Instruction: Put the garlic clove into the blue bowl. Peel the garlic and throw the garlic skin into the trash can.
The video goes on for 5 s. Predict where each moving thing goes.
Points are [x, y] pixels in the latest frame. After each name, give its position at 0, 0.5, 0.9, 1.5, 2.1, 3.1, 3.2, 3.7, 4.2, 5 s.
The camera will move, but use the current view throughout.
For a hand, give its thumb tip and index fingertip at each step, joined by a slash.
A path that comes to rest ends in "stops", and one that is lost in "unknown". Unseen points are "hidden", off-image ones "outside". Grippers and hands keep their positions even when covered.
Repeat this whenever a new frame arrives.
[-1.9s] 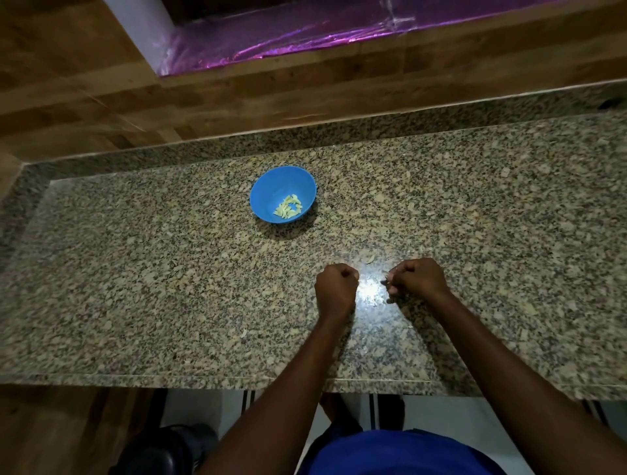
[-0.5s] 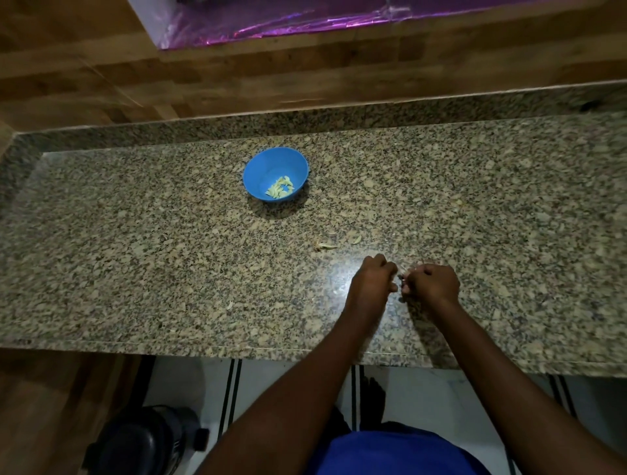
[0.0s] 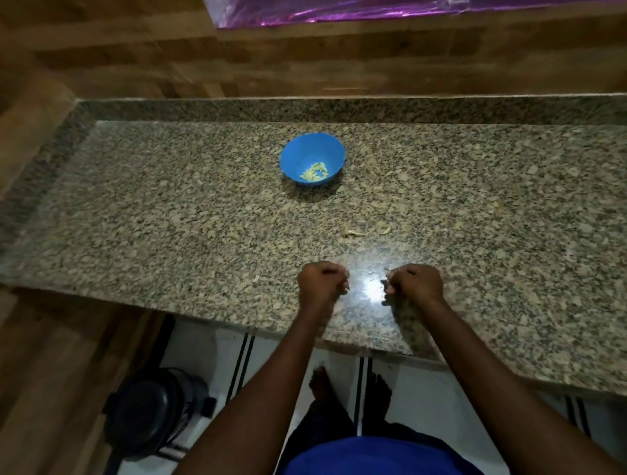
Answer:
peeled garlic clove: [384, 231] [384, 231] [384, 231] [384, 231] [384, 231] [384, 231] [384, 231] [384, 231] [380, 231] [317, 153]
papery garlic skin: [346, 285] [142, 353] outside [69, 456] hidden hidden hidden hidden hidden hidden
papery garlic skin: [388, 273] [179, 335] [33, 447] hidden hidden hidden hidden hidden hidden hidden
left hand: [345, 276]/[346, 278] [147, 355]/[142, 355] outside [72, 459]/[69, 458] [124, 427]/[130, 421] outside [2, 367]/[5, 361] [316, 245]/[327, 243] [345, 246]/[349, 246] [336, 236]/[344, 227]
right hand: [394, 283]/[392, 286] [189, 341]/[186, 344] [33, 455]/[46, 449] [100, 435]/[110, 426] [148, 406]/[153, 397] [0, 375]/outside [34, 346]/[24, 358] [370, 251]/[359, 259] [379, 233]/[383, 233] [318, 151]/[317, 152]

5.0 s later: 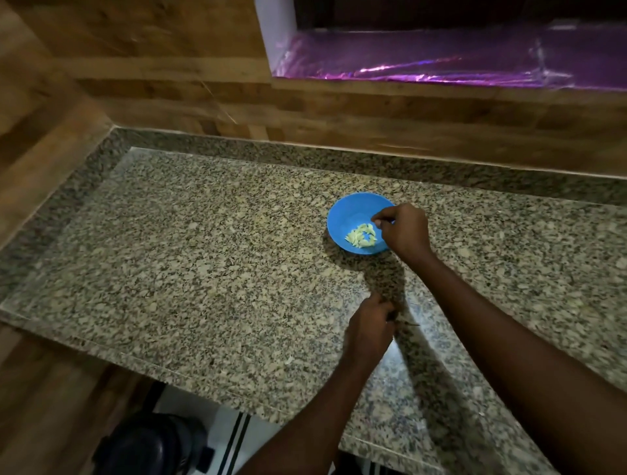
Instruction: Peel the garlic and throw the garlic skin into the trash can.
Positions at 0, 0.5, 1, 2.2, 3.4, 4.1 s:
garlic piece with thin stalk: [418, 324] [424, 323] [448, 316] [400, 322] [436, 357] [449, 341]
left hand: [390, 320]/[399, 309] [417, 325]/[416, 318] [436, 316]/[436, 320] [392, 319]/[389, 309] [428, 360]/[434, 357] [441, 340]/[446, 342]
right hand: [379, 221]/[376, 221] [438, 314]/[436, 311] [449, 321]/[446, 322] [451, 350]/[445, 346] [456, 355]/[448, 359] [461, 338]/[467, 344]

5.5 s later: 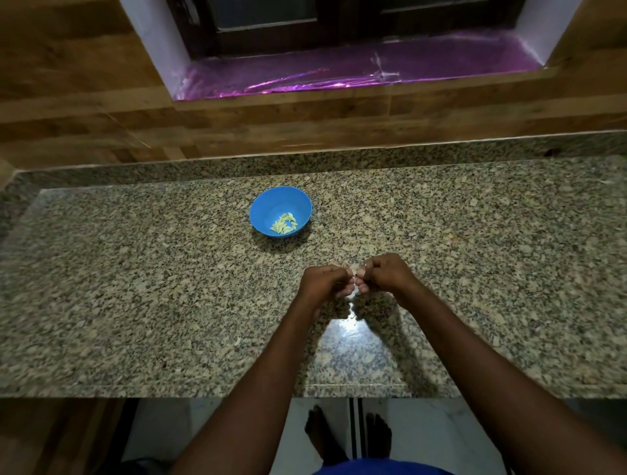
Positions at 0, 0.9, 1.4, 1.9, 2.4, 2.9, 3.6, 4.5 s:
garlic piece with thin stalk: [355, 272] [359, 288] [358, 292] [360, 290] [360, 292] [362, 284] hidden hidden
left hand: [349, 276]/[350, 278] [354, 287]/[355, 292] [354, 288]/[351, 295] [353, 288]/[355, 288] [351, 291]/[352, 290] [354, 288]/[361, 284] [346, 273]/[349, 270] [335, 287]/[342, 280]
right hand: [362, 276]/[363, 280] [366, 288]/[368, 291] [367, 294]/[368, 295] [364, 289]/[369, 294] [367, 295]/[370, 296] [366, 288]/[366, 292] [372, 296]/[374, 297] [360, 295]/[360, 296]

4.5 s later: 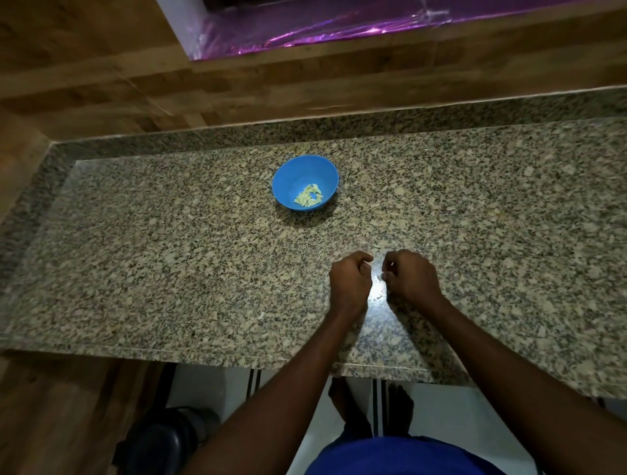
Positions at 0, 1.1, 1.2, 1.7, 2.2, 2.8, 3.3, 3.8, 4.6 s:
left hand: [361, 265]/[369, 258] [352, 287]/[363, 280] [353, 286]/[362, 281] [369, 278]/[373, 273] [393, 267]/[387, 271] [391, 264]/[389, 266] [382, 263]/[385, 266] [386, 272]/[381, 271] [388, 268]/[388, 266]
right hand: [388, 274]/[388, 276] [386, 269]/[392, 259] [385, 266]/[393, 251] [395, 268]/[392, 269] [394, 268]/[398, 272] [397, 269]/[398, 269] [397, 257]/[395, 261] [396, 264]/[400, 264] [399, 262]/[398, 265]

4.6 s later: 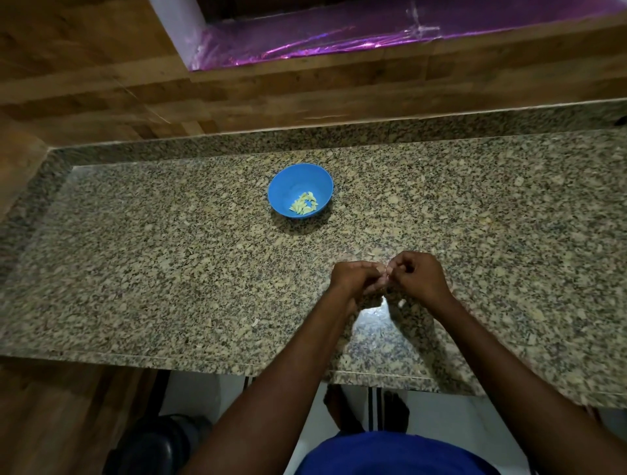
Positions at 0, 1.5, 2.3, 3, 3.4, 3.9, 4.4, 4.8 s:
garlic piece with thin stalk: [387, 271] [384, 271] [383, 269] [382, 268] [401, 266] hidden hidden hidden
left hand: [381, 276]/[381, 274] [384, 275]/[381, 268] [375, 275]/[380, 268] [374, 269]/[373, 264] [356, 284]/[362, 283] [344, 283]/[353, 275] [351, 274]/[359, 243] [360, 299]/[370, 277]
right hand: [392, 270]/[390, 273] [385, 274]/[386, 275] [384, 271]/[388, 271] [388, 269]/[387, 272] [384, 273]/[387, 274] [377, 251]/[375, 248] [407, 280]/[400, 275] [409, 293]/[403, 281]

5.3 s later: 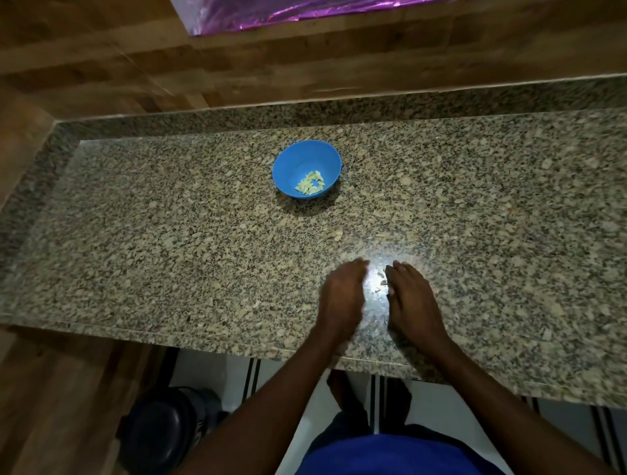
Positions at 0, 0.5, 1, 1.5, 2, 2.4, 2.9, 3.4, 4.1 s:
garlic piece with thin stalk: hidden hidden [444, 301] [473, 321] [485, 328] [482, 322] [512, 341] [501, 400] [407, 393]
left hand: [357, 275]/[365, 256] [338, 264]/[348, 261] [364, 266]/[366, 257] [418, 275]/[418, 250] [452, 245]/[454, 220] [464, 292]/[475, 266] [467, 331]/[482, 309] [471, 348]/[497, 333] [406, 367]/[422, 349]
right hand: [397, 290]/[392, 270] [419, 277]/[411, 275] [435, 284]/[425, 283] [474, 293]/[462, 306] [499, 301]/[473, 315] [502, 297]/[467, 307] [527, 313]/[494, 321] [524, 352]/[469, 384] [445, 347]/[385, 381]

